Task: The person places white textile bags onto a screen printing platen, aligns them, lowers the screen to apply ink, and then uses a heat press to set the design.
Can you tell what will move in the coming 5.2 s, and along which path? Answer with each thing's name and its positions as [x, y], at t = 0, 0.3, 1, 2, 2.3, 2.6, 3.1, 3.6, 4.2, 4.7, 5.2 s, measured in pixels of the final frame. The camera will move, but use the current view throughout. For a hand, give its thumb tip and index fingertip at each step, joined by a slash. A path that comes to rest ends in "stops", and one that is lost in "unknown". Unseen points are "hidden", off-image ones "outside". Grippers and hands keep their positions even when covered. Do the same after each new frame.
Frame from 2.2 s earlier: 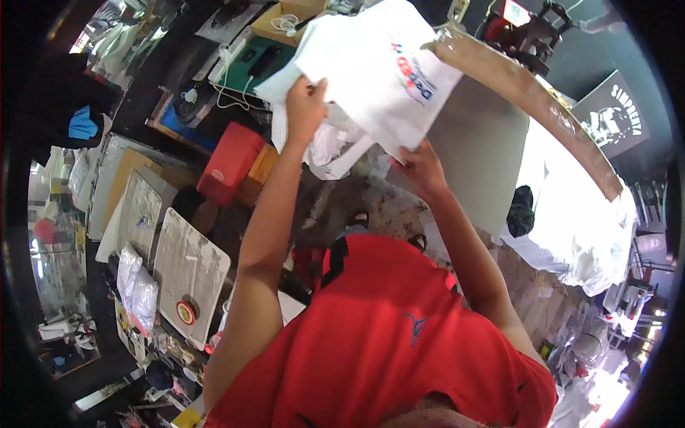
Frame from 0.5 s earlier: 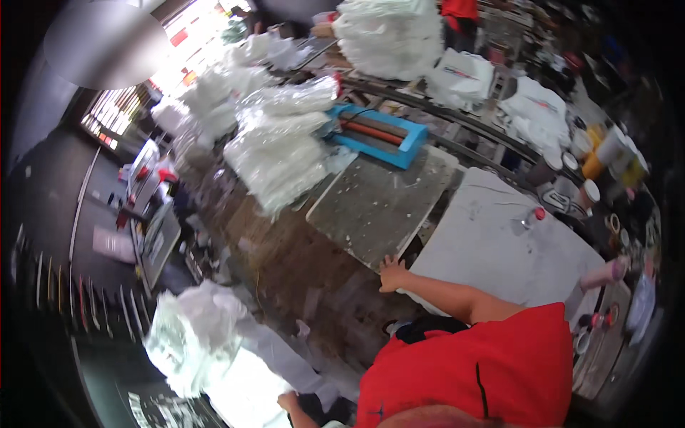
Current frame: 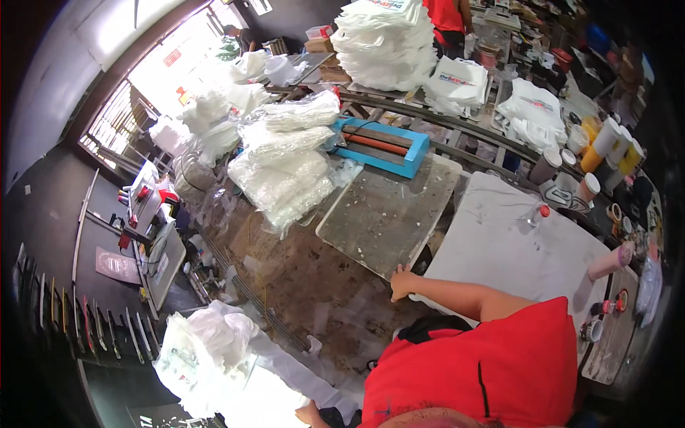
white tote bag: [268, 400] [267, 401] [264, 406] outside outside outside outside outside outside outside outside
left hand: [316, 398]/[312, 407] [305, 397]/[304, 407] [236, 394]/[231, 387] outside outside outside outside outside outside outside outside
right hand: [391, 300]/[395, 277] [382, 293]/[388, 280] [313, 355]/[324, 374] outside outside outside outside outside outside outside outside

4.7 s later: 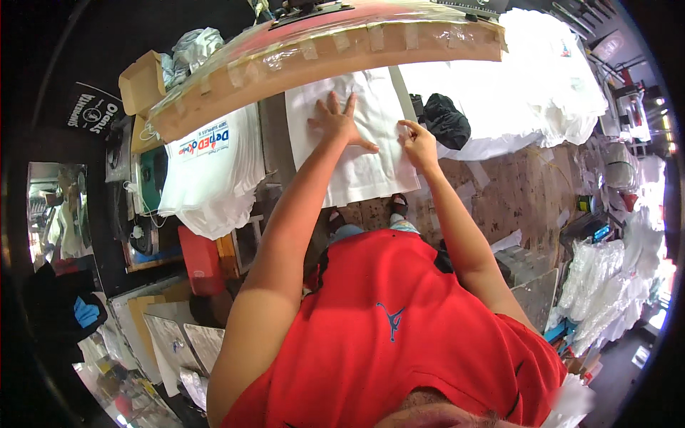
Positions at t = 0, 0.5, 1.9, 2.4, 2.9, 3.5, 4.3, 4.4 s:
white tote bag: [353, 137] [358, 164] [354, 153] [363, 192] stops
red heat press top with handle: [326, 37] [326, 37] [326, 37] [320, 43] [362, 128] [364, 93] [370, 92] [370, 91]
left hand: [374, 151]/[352, 91] [357, 127]/[345, 94] [294, 113]/[284, 121] outside outside/[288, 27] [377, 155]/[359, 137] [342, 166]/[343, 162] [342, 167]/[343, 163]
right hand: [404, 137]/[401, 122] [359, 129]/[361, 111] [337, 110]/[344, 80] [332, 105]/[328, 80] [478, 267]/[466, 255] [354, 169]/[359, 157] [414, 85]/[421, 71] [415, 86]/[422, 73]

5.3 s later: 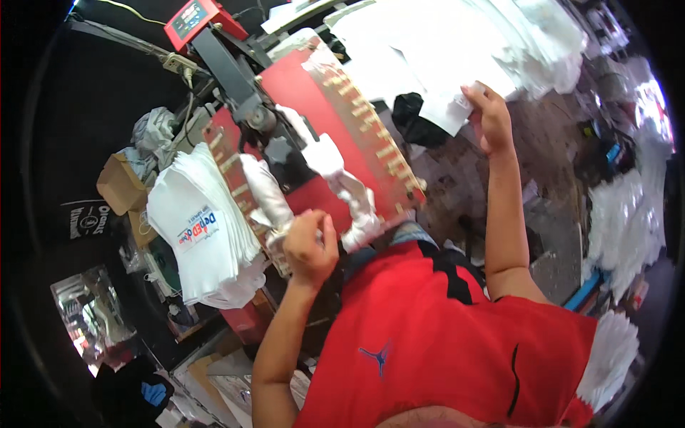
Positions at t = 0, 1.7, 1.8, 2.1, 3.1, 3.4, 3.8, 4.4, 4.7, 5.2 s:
red heat press top with handle: [308, 155] [295, 299] stops
logo transfer film: [452, 98] [345, 210] [342, 207] [329, 194] [339, 201] [315, 168] [313, 163] [313, 164] [313, 166] [312, 174]
left hand: [327, 218]/[324, 215] [315, 230]/[305, 231] [309, 226]/[299, 228] [269, 186]/[255, 188] [312, 224]/[306, 228] [287, 196]/[284, 200] [357, 206]/[329, 185] [353, 200]/[318, 179] unknown
right hand: [466, 84]/[459, 85] [383, 179]/[383, 167] [379, 174]/[380, 162] [347, 125]/[350, 106] [379, 184]/[394, 171] [358, 147]/[365, 129] [355, 139]/[359, 119] [356, 140]/[360, 120] [357, 140]/[361, 120] [353, 185]/[356, 155]

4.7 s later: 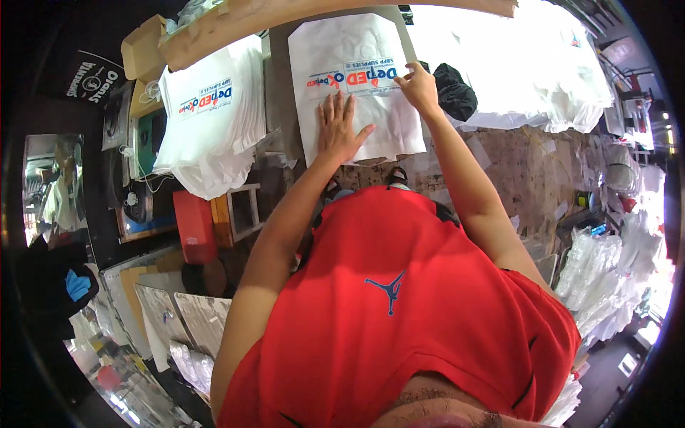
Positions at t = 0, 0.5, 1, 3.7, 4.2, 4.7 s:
right hand: [398, 77]/[408, 64] [377, 111]/[391, 88] [379, 111]/[392, 88] unknown

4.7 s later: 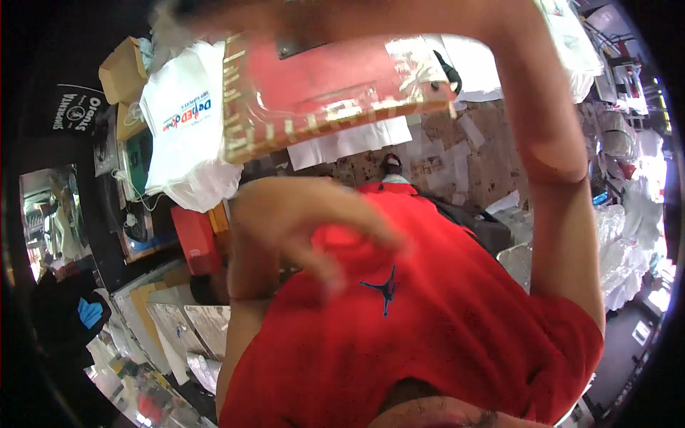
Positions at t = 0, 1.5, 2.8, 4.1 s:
black cloth wad: [451, 75] [425, 70] [389, 88] [337, 86]
left hand: [338, 277]/[398, 228] [347, 107]/[330, 77] [403, 125]/[377, 59] [355, 107]/[332, 74]

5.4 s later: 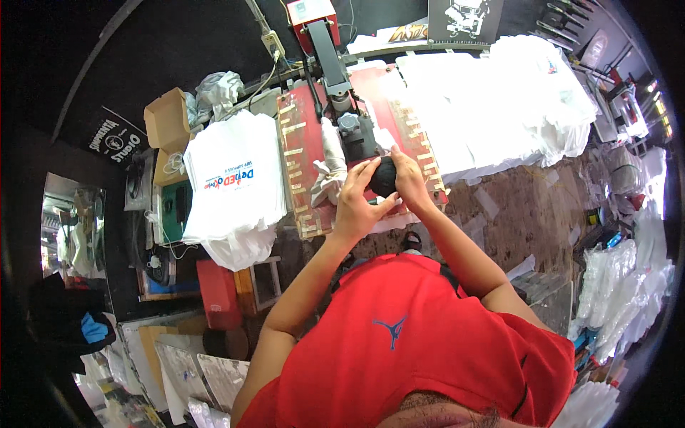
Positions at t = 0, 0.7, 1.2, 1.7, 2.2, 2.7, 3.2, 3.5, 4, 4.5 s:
black cloth wad: [383, 177] [354, 193] [344, 210] [345, 205] [345, 196] [344, 196] [345, 203] [357, 208] [353, 199] [431, 208]
left hand: [393, 192]/[380, 158] [326, 124]/[313, 119] [339, 125]/[315, 120] [338, 121]/[311, 121] [333, 116]/[306, 121] [340, 115]/[316, 122] [337, 120]/[317, 125] [347, 121]/[329, 128] [342, 115]/[326, 123] [333, 119]/[329, 132]
right hand: [395, 147]/[384, 156] [345, 198]/[351, 186] [342, 217]/[349, 197] [341, 213]/[348, 193] [337, 204]/[347, 182] [340, 206]/[346, 182] [339, 213]/[343, 188] [349, 215]/[356, 190] [345, 198]/[353, 179] [426, 216]/[415, 197]

